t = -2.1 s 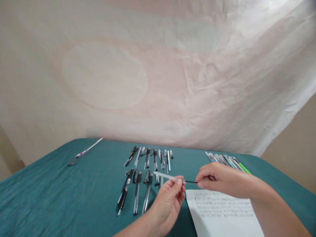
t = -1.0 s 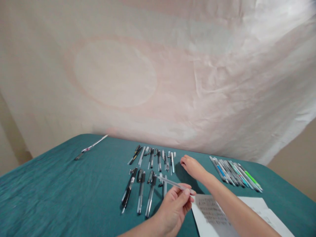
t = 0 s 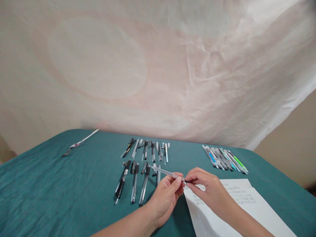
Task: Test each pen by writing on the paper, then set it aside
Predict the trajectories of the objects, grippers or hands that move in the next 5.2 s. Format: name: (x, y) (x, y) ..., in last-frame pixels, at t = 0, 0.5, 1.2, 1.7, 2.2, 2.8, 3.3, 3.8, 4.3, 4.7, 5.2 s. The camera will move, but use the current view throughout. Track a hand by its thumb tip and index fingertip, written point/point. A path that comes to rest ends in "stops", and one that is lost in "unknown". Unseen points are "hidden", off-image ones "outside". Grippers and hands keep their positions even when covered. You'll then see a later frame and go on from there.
clear pen barrel: (169, 174) (168, 174) (169, 176) (168, 175) (169, 175) (169, 175) (170, 174) (173, 172) (173, 172) (182, 183) (211, 169)
black pen end plug: (186, 180) (186, 180) (185, 183) (184, 184) (184, 184) (185, 185) (187, 181) (189, 188) (192, 196) (195, 204) (219, 182)
white paper with handwriting: (230, 211) (230, 211) (230, 211) (230, 211) (230, 211) (230, 211) (230, 211) (230, 211) (230, 211) (230, 211) (226, 219)
left hand: (182, 178)/(182, 176) (181, 178)/(182, 177) (183, 182)/(184, 180) (183, 182)/(183, 180) (184, 183)/(184, 182) (184, 183)/(184, 181) (185, 181)/(185, 179) (185, 179)/(187, 178) (186, 180)/(189, 182) (196, 195)/(197, 200) (198, 205)/(207, 235)
right hand: (189, 182)/(186, 185) (188, 183)/(187, 183) (187, 184)/(189, 190) (187, 185)/(192, 196) (186, 188)/(188, 191) (187, 188)/(190, 192) (187, 184)/(190, 189) (188, 183)/(193, 194) (189, 182)/(191, 200) (193, 180)/(185, 170) (206, 176)/(200, 172)

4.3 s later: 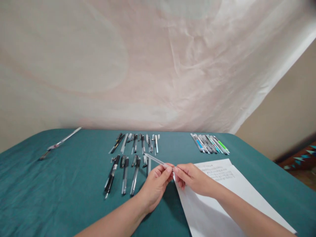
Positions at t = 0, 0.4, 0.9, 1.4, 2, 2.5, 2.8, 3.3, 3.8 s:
clear pen barrel: (159, 162) (168, 170) (196, 155) (201, 158) (204, 158) (198, 163) (201, 179) stops
black pen end plug: (178, 180) (181, 186) (204, 164) (210, 165) (212, 165) (212, 171) (218, 180) (221, 181) (220, 177)
left hand: (172, 167)/(175, 169) (180, 179)/(182, 184) (181, 187)/(191, 211) (181, 187)/(193, 206) (188, 209)/(189, 200) (195, 225)/(191, 200) (195, 226)/(190, 201) stops
right hand: (174, 169)/(178, 185) (179, 166)/(171, 158) (192, 161)/(187, 159) (197, 165)/(194, 163) (204, 162)/(200, 163) (194, 164)/(187, 154) (192, 177)/(188, 179) (188, 178)/(190, 183) (189, 177)/(192, 185)

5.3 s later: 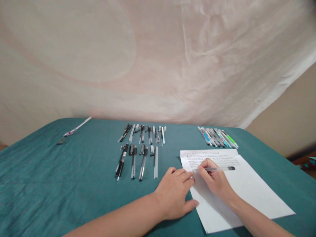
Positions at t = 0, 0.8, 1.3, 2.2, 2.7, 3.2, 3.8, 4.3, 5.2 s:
clear pen barrel: (214, 169) (214, 169) (215, 169) (218, 166) (181, 134) (169, 130) (199, 175) (206, 182) (198, 184)
black pen end plug: (231, 168) (231, 169) (233, 168) (237, 165) (184, 143) (169, 135) (203, 197) hidden hidden
clear pen cap: (165, 128) (165, 128) (165, 128) (165, 128) (165, 128) (165, 128) (183, 164) (176, 155) (177, 158)
left hand: (202, 206)/(198, 183) (202, 206)/(198, 184) (201, 206)/(198, 184) (201, 205)/(198, 183) (189, 180)/(191, 178) (184, 175)/(187, 173) (185, 166)/(182, 161) (177, 152)/(175, 151) (177, 154)/(177, 153)
right hand: (200, 167)/(202, 173) (200, 166)/(203, 172) (200, 166)/(203, 173) (203, 165)/(206, 171) (173, 136)/(173, 133) (165, 131)/(166, 127) (189, 172)/(187, 170) (195, 181)/(187, 169) (190, 176)/(183, 173)

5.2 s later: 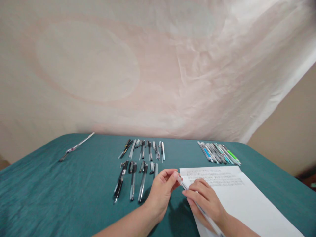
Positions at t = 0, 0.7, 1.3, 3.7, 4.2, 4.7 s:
clear pen cap: (178, 177) (181, 183) (180, 183) hidden hidden hidden
white pen barrel: (163, 151) (163, 151) (163, 151) (162, 151) (171, 156) (176, 171)
black ink refill: (162, 155) (162, 155) (162, 155) (161, 156) (171, 158) (179, 179)
left hand: (178, 173)/(177, 172) (181, 178)/(181, 178) (181, 178)/(181, 177) unknown
right hand: (191, 198)/(184, 195) (190, 200)/(182, 192) (189, 198)/(180, 192) (162, 152)/(165, 146) (170, 156)/(169, 153) (175, 174)/(172, 174)

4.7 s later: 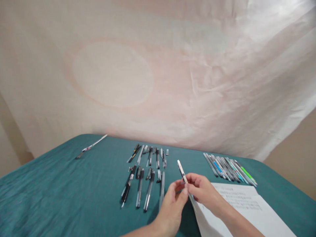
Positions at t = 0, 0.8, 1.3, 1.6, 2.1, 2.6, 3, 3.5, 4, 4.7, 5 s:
white pen barrel: (186, 182) (172, 170) (190, 188) (189, 192) (188, 190) (183, 188) stops
black ink refill: (188, 191) (191, 211) (206, 165) (206, 166) (198, 171) hidden hidden hidden hidden hidden hidden
small metal pen tip cone: (167, 155) (167, 155) (167, 155) (167, 155) (167, 155) (167, 155) hidden hidden hidden (191, 166) (190, 169)
short translucent pen cap: (167, 151) (167, 151) (167, 151) (167, 151) (167, 151) (167, 151) (166, 154) hidden hidden (173, 157) (173, 157)
right hand: (184, 185)/(181, 185) (206, 222)/(199, 222) (208, 162)/(207, 164) (209, 162)/(208, 165) (199, 173)/(197, 177) (172, 156)/(169, 152) (169, 156)/(165, 155) (169, 160)/(167, 158) (169, 162)/(168, 162) (193, 167)/(192, 166) (193, 171)/(191, 170)

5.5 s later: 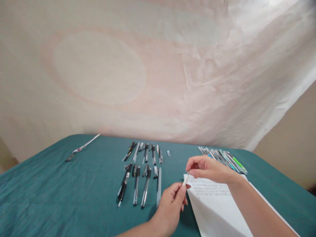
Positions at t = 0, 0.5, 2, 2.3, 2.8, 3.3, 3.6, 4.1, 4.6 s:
white pen barrel: (184, 185) (186, 186) (178, 181) (178, 180) (177, 181) (177, 181) (177, 181) (175, 192) (190, 191)
small metal pen tip cone: (189, 172) (191, 174) (179, 168) (178, 167) (177, 170) (177, 170) (177, 169) (173, 167) (185, 166)
left hand: (186, 185)/(191, 190) (188, 187)/(193, 192) (180, 181)/(186, 188) (180, 181)/(186, 187) (180, 181)/(185, 186) (179, 181)/(185, 186) (179, 181)/(185, 187) (177, 179)/(182, 188) (184, 188)/(193, 203)
right hand: (190, 174)/(189, 173) (191, 178)/(191, 177) (181, 168)/(175, 171) (181, 168)/(175, 171) (179, 170)/(177, 172) (179, 168)/(177, 172) (179, 170)/(176, 173) (182, 177)/(173, 176) (191, 180)/(185, 178)

